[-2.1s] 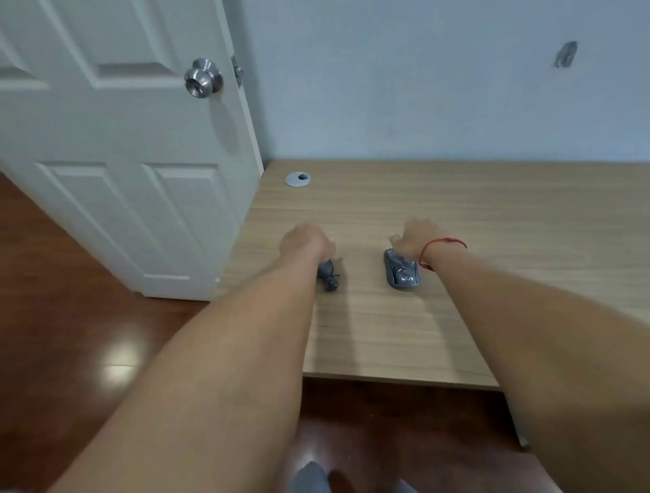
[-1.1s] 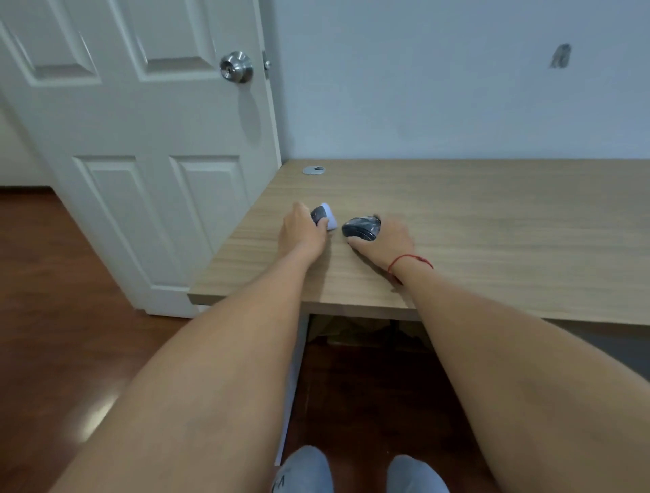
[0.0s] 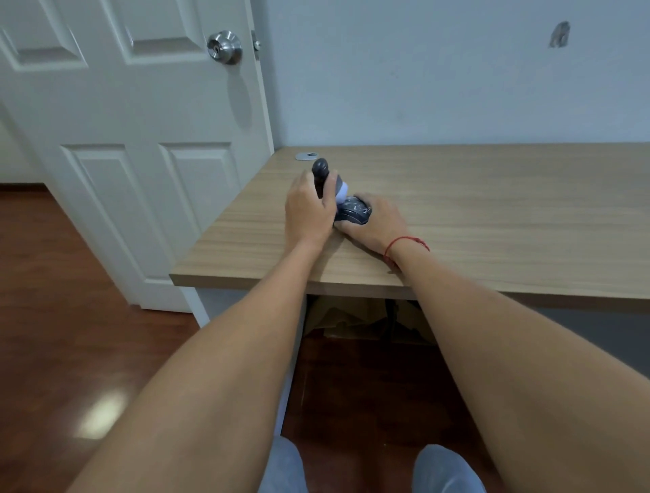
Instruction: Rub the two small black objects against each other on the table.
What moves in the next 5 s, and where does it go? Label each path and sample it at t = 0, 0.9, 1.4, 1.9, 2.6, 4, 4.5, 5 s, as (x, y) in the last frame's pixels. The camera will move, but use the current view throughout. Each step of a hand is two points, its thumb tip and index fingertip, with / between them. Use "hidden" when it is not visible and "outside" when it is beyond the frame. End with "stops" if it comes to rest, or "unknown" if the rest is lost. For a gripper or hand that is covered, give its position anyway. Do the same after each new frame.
black-handled brush with white head: (327, 183) (316, 192) (309, 196) (316, 184) (308, 187) (321, 189) (308, 190) (325, 177)
left hand: (330, 173)/(320, 186) (322, 181)/(311, 191) (313, 185)/(304, 198) (320, 175)/(310, 188) (311, 176)/(302, 190) (326, 178)/(318, 194) (312, 177)/(304, 192) (330, 170)/(323, 186)
right hand: (333, 224)/(345, 214) (333, 224)/(347, 212) (336, 223)/(356, 205) (338, 224)/(353, 192) (337, 224)/(351, 197) (337, 222)/(353, 204) (336, 224)/(351, 200) (343, 222)/(357, 183)

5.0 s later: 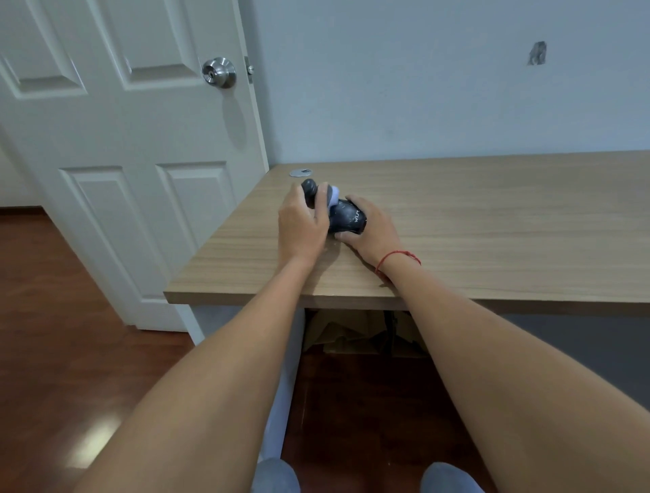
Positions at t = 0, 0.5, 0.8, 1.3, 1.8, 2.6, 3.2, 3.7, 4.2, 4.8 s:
black-handled brush with white head: (317, 193) (327, 201) (325, 200) (299, 209) (310, 197) (324, 204) (318, 210) (314, 210) (331, 217) (310, 211)
left hand: (321, 186)/(316, 202) (330, 191)/(321, 208) (329, 188)/(319, 208) (305, 196)/(297, 212) (313, 186)/(308, 206) (330, 196)/(320, 212) (325, 200)/(315, 217) (320, 201)/(310, 221) (331, 203)/(320, 228) (314, 202)/(306, 221)
right hand: (336, 236)/(349, 198) (338, 222)/(343, 203) (342, 223)/(346, 202) (338, 224)/(346, 198) (333, 235)/(347, 202) (334, 232)/(346, 220) (332, 230)/(349, 217) (356, 216)/(355, 226) (357, 214)/(358, 216) (350, 215)/(348, 223)

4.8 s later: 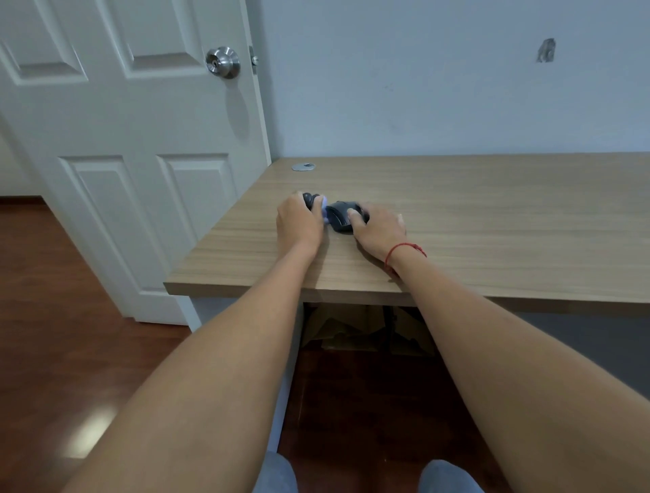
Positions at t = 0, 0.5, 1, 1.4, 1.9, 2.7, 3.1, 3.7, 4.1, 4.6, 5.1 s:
black-handled brush with white head: (314, 203) (328, 210) (321, 191) (323, 194) (313, 188) (342, 198) (326, 190) (316, 195) (326, 192) (349, 202) (305, 199)
black computer mouse: (345, 215) (356, 215) (347, 213) (354, 206) (346, 205) (363, 210) (349, 207) (347, 210) (352, 213) (366, 211) (341, 219)
left hand: (318, 195)/(310, 213) (324, 190)/(318, 213) (326, 180)/(318, 203) (330, 181)/(322, 205) (321, 177)/(315, 200) (351, 191)/(340, 200) (336, 183)/(327, 199) (324, 186)/(315, 204) (333, 181)/(322, 199) (359, 196)/(340, 214) (312, 187)/(305, 210)
right hand: (354, 209)/(351, 217) (355, 209)/(354, 213) (332, 214)/(351, 229) (346, 222)/(356, 192) (340, 218)/(350, 198) (344, 221)/(356, 202) (345, 217)/(345, 206) (331, 224)/(346, 201) (332, 232)/(352, 214) (344, 227)/(356, 216) (329, 230)/(350, 229)

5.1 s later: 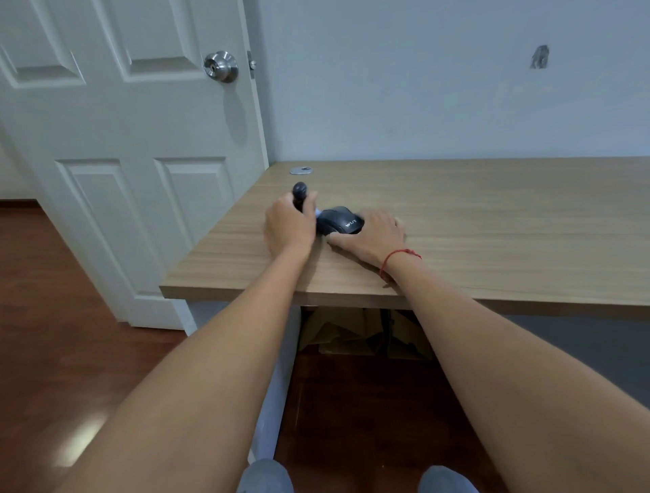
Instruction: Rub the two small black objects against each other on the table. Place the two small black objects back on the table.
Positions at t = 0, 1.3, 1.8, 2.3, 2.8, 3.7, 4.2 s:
black-handled brush with white head: (304, 201) (326, 198) (326, 214) (322, 209) (314, 204) (321, 218) (321, 210)
black computer mouse: (340, 221) (353, 218) (352, 217) (349, 220) (347, 220) (358, 216) (364, 211)
left hand: (311, 189)/(304, 212) (332, 186)/(322, 210) (326, 194)/(315, 221) (332, 196)/(319, 222) (323, 191)/(315, 217) (325, 222)/(314, 229) (326, 220)/(322, 214)
right hand: (328, 232)/(349, 231) (328, 223)/(349, 227) (347, 210)/(344, 212) (347, 210)/(349, 204) (345, 212)/(347, 206) (349, 214)/(357, 209) (356, 209)/(359, 210)

